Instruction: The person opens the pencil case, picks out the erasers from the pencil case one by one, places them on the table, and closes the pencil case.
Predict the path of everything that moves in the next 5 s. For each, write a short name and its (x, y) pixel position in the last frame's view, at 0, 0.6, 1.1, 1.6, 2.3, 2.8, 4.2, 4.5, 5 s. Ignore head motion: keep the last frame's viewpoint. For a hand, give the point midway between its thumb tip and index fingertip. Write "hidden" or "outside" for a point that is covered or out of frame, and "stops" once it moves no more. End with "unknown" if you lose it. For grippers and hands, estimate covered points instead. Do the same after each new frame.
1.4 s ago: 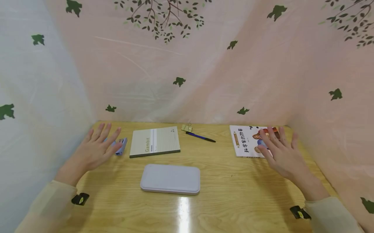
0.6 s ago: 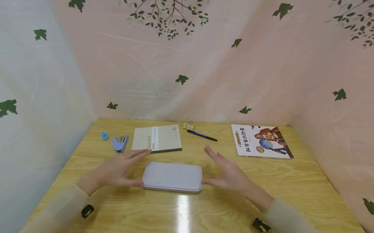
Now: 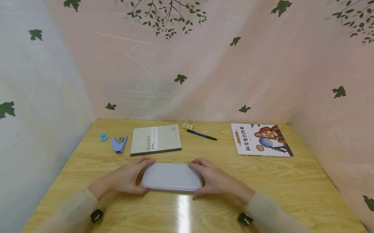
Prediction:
pale lavender pencil case: (172, 177) (172, 176) (173, 175) (174, 175) (173, 175) (173, 170) stops
left hand: (153, 175) (155, 175) (159, 174) (159, 174) (152, 171) (147, 166) stops
right hand: (191, 178) (192, 176) (191, 176) (192, 175) (195, 155) (201, 150) (199, 169) (196, 173) (193, 173)

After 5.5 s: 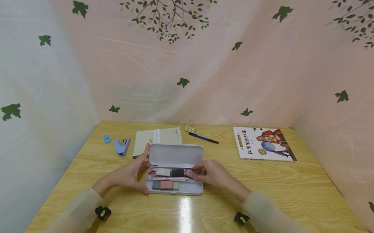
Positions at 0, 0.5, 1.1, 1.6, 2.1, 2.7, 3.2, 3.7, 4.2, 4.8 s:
dusty pink eraser: (192, 173) (192, 173) (199, 171) (221, 173) (225, 172) stops
right hand: (194, 175) (193, 175) (200, 173) (223, 174) (226, 172) (224, 171) (223, 168) (209, 163) (186, 171) (183, 173)

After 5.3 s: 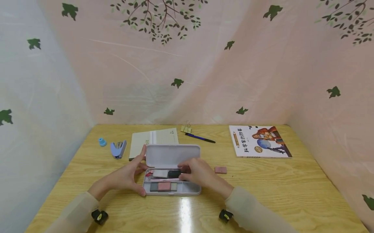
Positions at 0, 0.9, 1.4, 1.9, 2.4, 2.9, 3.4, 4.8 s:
black eraser: (174, 174) (174, 175) (174, 175) (179, 171) (210, 159) (236, 164) (236, 169) hidden
right hand: (179, 173) (177, 177) (177, 177) (182, 172) (213, 161) (238, 164) (240, 170) (211, 156)

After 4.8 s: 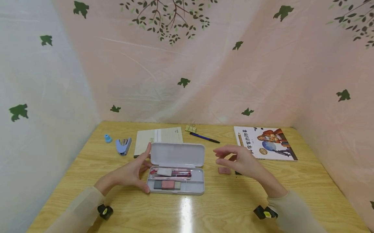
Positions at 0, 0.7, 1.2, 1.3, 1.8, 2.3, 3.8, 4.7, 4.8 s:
white eraser: (164, 172) (164, 172) (164, 171) (164, 171) (165, 172) (164, 172) (206, 157) (254, 169) (254, 168)
right hand: (216, 157) (175, 168) (169, 172) (169, 173) (168, 174) (168, 173) (210, 159) (257, 169) (258, 169)

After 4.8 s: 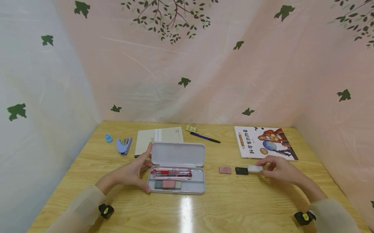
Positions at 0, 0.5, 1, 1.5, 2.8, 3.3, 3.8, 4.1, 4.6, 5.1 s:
right hand: (258, 169) (259, 170) (258, 170) (249, 161) (174, 179) (170, 182) stops

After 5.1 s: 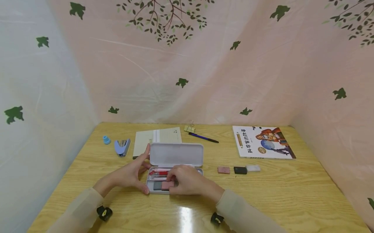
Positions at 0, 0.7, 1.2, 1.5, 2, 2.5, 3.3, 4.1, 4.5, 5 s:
bright pink eraser: (168, 185) (189, 180) (214, 181) (221, 183) (223, 182) stops
right hand: (169, 186) (192, 181) (217, 183) (223, 185) (226, 183) (225, 172) (197, 179) (181, 186) stops

